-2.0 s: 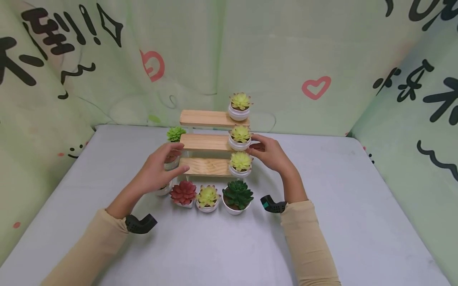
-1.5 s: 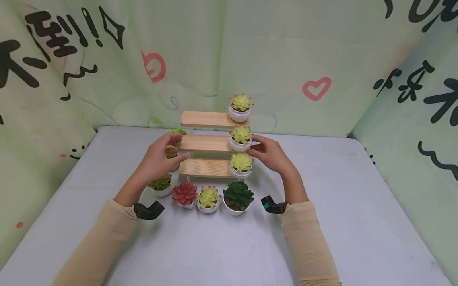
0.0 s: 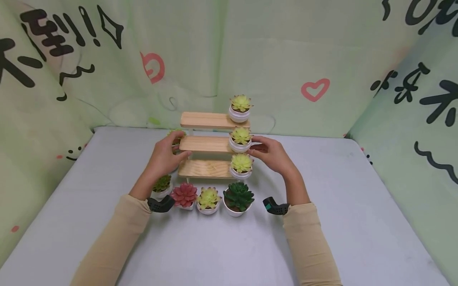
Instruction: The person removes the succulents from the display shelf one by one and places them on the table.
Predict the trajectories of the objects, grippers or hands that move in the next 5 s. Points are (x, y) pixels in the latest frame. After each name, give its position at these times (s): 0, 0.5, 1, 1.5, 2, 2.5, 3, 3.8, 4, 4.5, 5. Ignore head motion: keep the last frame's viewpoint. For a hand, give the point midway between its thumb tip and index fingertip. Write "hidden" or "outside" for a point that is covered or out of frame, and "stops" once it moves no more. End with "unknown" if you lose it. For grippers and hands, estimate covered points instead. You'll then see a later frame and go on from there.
yellow-green succulent in white pot: (242, 166) (242, 166) (242, 166) (242, 166) (241, 166) (241, 166) (242, 166) (259, 162) (263, 161) (265, 162) (261, 166)
right hand: (253, 146) (257, 151) (256, 159) (252, 164) (251, 165) (249, 166) (248, 167) (264, 162) (267, 161) (270, 163) (267, 166)

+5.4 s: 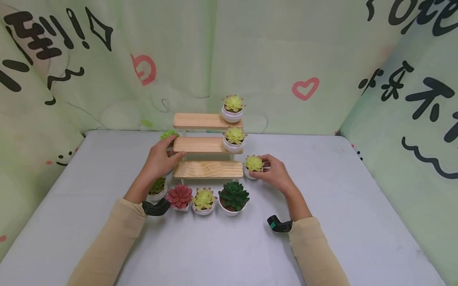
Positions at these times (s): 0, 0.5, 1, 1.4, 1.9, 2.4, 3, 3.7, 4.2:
yellow-green succulent in white pot: (253, 166) (252, 164) (251, 158) (250, 153) (250, 148) (250, 144) stops
right hand: (260, 165) (258, 163) (257, 157) (256, 152) (254, 147) (254, 143) (258, 142) (253, 141) (246, 141)

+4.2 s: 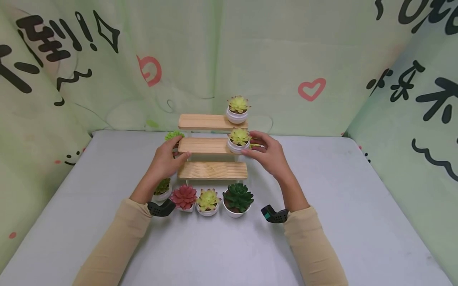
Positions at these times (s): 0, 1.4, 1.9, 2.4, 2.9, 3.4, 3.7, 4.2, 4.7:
yellow-green succulent in white pot: (239, 141) (241, 141) (252, 142) (262, 145) (261, 156) (258, 161) stops
right hand: (251, 142) (247, 140) (258, 141) (267, 144) (266, 155) (264, 161) (264, 162) (263, 160) (263, 157)

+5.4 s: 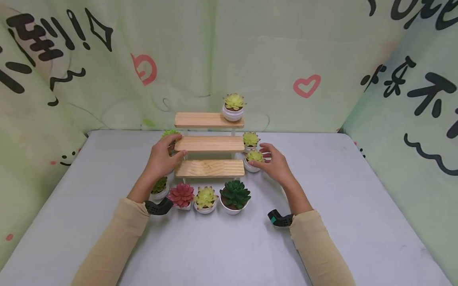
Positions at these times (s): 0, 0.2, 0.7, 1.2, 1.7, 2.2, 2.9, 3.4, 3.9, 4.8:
right hand: (260, 153) (260, 152) (259, 152) (260, 149) (259, 137) (253, 129) (250, 118) (245, 115) (243, 113) (238, 113)

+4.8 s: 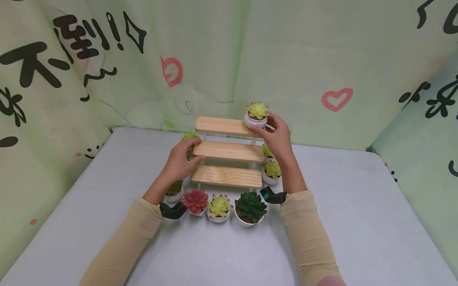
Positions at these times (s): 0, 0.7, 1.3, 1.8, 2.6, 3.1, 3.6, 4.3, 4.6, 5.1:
yellow-green succulent in white pot: (257, 115) (260, 118) (263, 120) (273, 128) (283, 146) (287, 161) (282, 168) (278, 182) (276, 189) (275, 195)
right hand: (261, 121) (265, 122) (268, 123) (277, 129) (288, 149) (290, 163) (287, 170) (284, 187) (283, 194) (283, 198)

